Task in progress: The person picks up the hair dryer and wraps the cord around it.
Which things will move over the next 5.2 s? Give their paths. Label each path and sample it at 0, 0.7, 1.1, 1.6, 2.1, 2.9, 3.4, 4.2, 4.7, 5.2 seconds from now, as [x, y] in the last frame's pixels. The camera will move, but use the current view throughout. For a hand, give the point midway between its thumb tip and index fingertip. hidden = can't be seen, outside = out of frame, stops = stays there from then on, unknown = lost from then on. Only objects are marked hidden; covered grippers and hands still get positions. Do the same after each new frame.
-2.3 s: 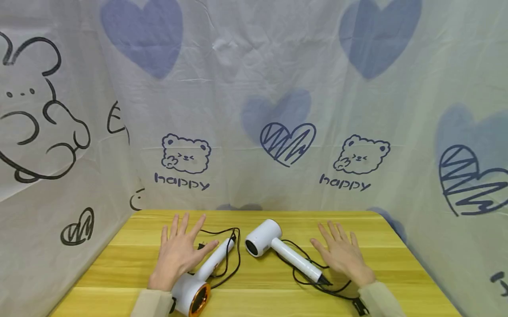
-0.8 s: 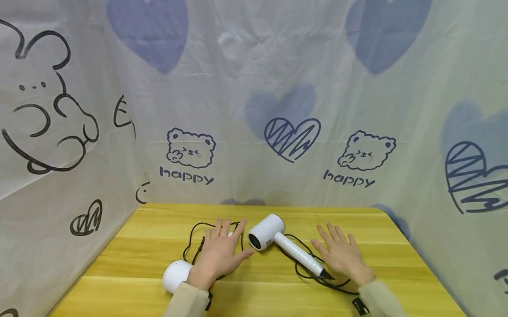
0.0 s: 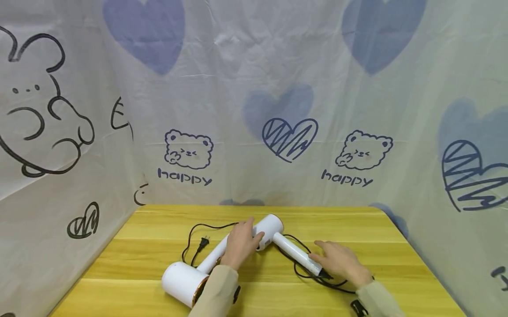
white hair dryer with black cord: [280, 240] [280, 239] [280, 240] [278, 243] [277, 232] [266, 216] [268, 220] [268, 221] [263, 221] [261, 222]
left hand: [257, 222] [261, 227] [259, 228] [258, 229] [259, 224] [246, 210] [250, 213] [253, 214] [249, 213] [245, 210]
right hand: [306, 244] [308, 258] [310, 258] [314, 258] [314, 234] [316, 211] [310, 206] [306, 210] [302, 220] [300, 230]

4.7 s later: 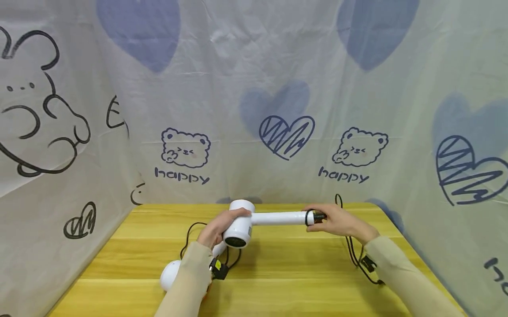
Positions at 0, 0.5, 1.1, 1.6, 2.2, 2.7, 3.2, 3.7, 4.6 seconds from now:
white hair dryer with black cord: [261, 218] [259, 219] [262, 217] [260, 206] [262, 208] [260, 207] [261, 214] [258, 217] [254, 215]
left hand: [247, 211] [243, 208] [244, 206] [243, 205] [245, 207] [245, 206] [248, 211] [245, 212] [236, 204]
right hand: [299, 217] [298, 227] [299, 220] [296, 191] [299, 189] [302, 189] [298, 199] [296, 210] [293, 206]

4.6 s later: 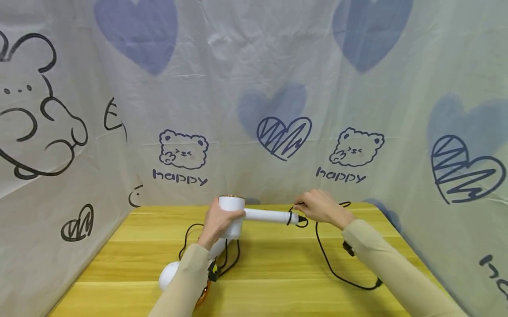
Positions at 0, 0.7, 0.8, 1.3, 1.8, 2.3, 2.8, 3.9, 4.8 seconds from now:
white hair dryer with black cord: [252, 215] [249, 206] [250, 206] [249, 207] [248, 208] [252, 207] [259, 212] [255, 211] [247, 198]
left hand: [234, 205] [229, 200] [229, 200] [230, 205] [231, 206] [237, 204] [244, 208] [238, 202] [229, 197]
right hand: [290, 206] [286, 201] [285, 202] [286, 205] [292, 209] [295, 213] [301, 208] [290, 201] [291, 204]

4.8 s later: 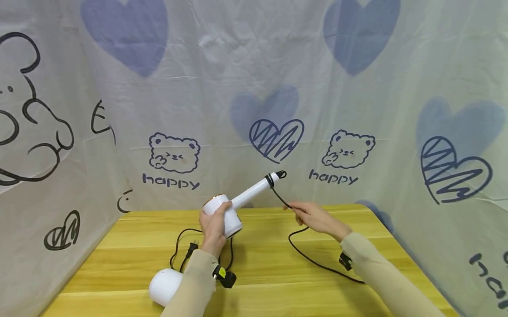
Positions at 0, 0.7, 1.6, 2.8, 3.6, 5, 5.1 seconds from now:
white hair dryer with black cord: [240, 201] [245, 204] [252, 214] [250, 210] [247, 206] [253, 211] [255, 215]
left hand: [222, 200] [231, 202] [240, 212] [233, 200] [228, 204] [239, 207] [242, 209]
right hand: [284, 207] [296, 208] [298, 201] [291, 207] [286, 199] [298, 210] [303, 208]

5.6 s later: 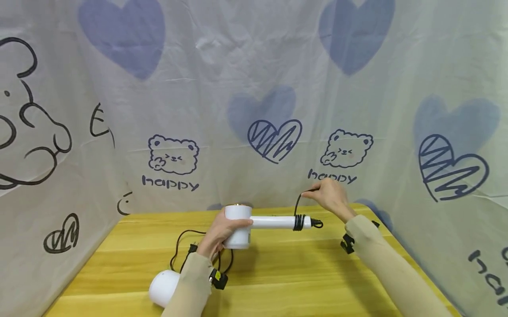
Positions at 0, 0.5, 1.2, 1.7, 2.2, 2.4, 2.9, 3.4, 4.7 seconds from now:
white hair dryer with black cord: [259, 222] [255, 218] [247, 212] [243, 207] [249, 210] [253, 212] [257, 221] [259, 230] [245, 208]
left hand: [244, 213] [239, 210] [230, 209] [228, 208] [236, 210] [240, 211] [246, 217] [243, 221] [229, 208]
right hand: [300, 192] [294, 193] [286, 203] [287, 218] [290, 215] [292, 214] [298, 205] [291, 206] [289, 209]

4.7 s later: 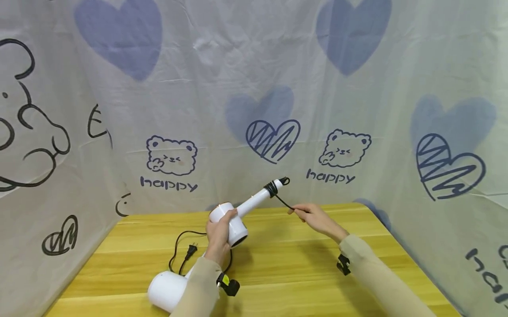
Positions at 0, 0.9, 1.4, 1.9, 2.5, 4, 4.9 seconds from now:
white hair dryer with black cord: [244, 209] [244, 205] [251, 214] [260, 228] [259, 233] [242, 214] [246, 213]
left hand: [228, 209] [230, 208] [242, 211] [247, 218] [244, 222] [223, 210] [235, 210]
right hand: [288, 209] [299, 226] [301, 218] [308, 202] [299, 193] [286, 220] [301, 238]

